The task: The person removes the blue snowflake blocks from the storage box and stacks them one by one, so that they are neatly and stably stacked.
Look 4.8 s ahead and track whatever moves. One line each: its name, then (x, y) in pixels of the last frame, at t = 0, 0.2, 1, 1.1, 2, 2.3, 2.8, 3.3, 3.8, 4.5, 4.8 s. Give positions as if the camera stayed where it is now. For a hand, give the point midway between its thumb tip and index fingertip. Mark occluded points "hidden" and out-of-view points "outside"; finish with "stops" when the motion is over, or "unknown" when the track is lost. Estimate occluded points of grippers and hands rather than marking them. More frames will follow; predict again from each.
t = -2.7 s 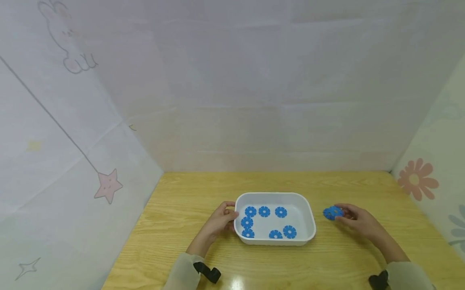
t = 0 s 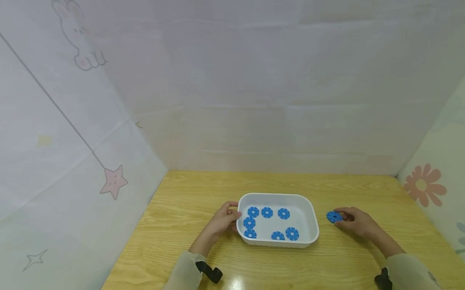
right hand: (329, 217) (329, 217) (329, 217) (329, 218) (328, 219) (328, 219) (331, 213) (319, 199) (287, 204) (259, 213) (253, 215)

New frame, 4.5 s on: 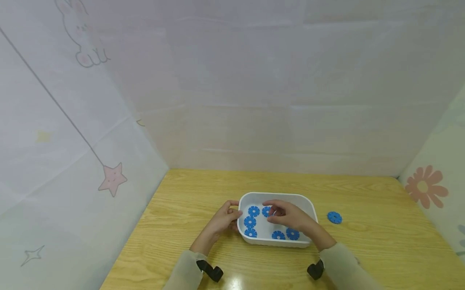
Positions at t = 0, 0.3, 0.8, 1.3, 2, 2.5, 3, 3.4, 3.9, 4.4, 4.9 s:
blue snowflake block: (250, 222) (250, 222) (250, 222) (250, 222) (252, 222) (254, 222) (256, 215) (257, 211) (262, 207) (278, 207) (297, 206)
right hand: (260, 212) (254, 215) (248, 219) (244, 222) (244, 223) (246, 224) (247, 218) (247, 214) (252, 209) (269, 209) (288, 207)

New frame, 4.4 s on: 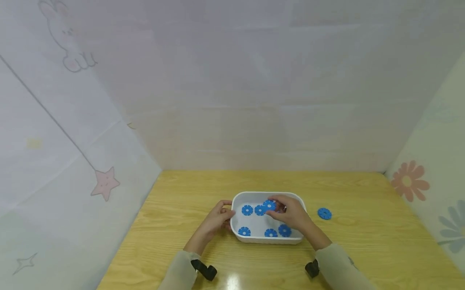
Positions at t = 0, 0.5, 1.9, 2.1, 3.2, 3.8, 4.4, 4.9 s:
blue snowflake block: (270, 205) (288, 204) (322, 205) (324, 207) (328, 210) stops
right hand: (261, 208) (279, 205) (315, 206) (318, 207) (321, 210) (319, 211) stops

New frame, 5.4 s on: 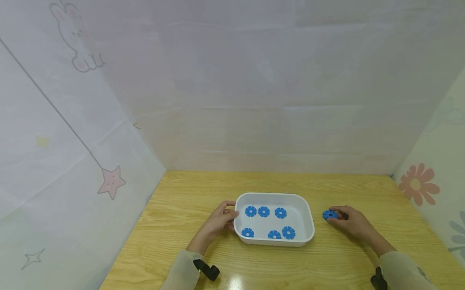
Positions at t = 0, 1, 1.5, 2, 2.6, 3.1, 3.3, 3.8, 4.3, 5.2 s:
right hand: (323, 215) (322, 216) (322, 216) (322, 216) (322, 217) (322, 215) (325, 209) (315, 195) (280, 202) (251, 215)

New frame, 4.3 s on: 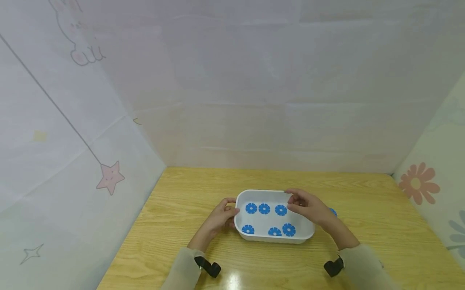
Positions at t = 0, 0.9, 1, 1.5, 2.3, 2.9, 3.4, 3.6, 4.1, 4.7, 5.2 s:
blue snowflake block: (248, 230) (248, 230) (248, 230) (248, 230) (248, 225) (250, 225) (251, 224) (251, 224) (256, 220) (278, 210) (296, 206)
right hand: (280, 200) (251, 212) (250, 214) (242, 224) (242, 225) (242, 226) (242, 226) (243, 226) (247, 222) (270, 212) (288, 208)

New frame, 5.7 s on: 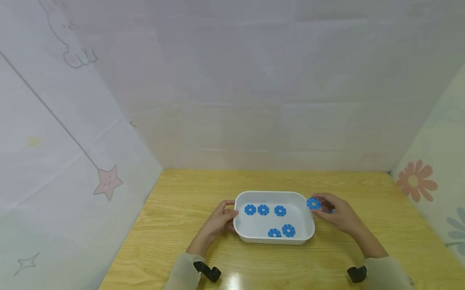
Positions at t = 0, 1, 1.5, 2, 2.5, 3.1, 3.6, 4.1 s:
blue snowflake block: (314, 204) (330, 207) (334, 208) (334, 211) stops
right hand: (307, 205) (323, 206) (326, 207) (326, 211) (325, 212) stops

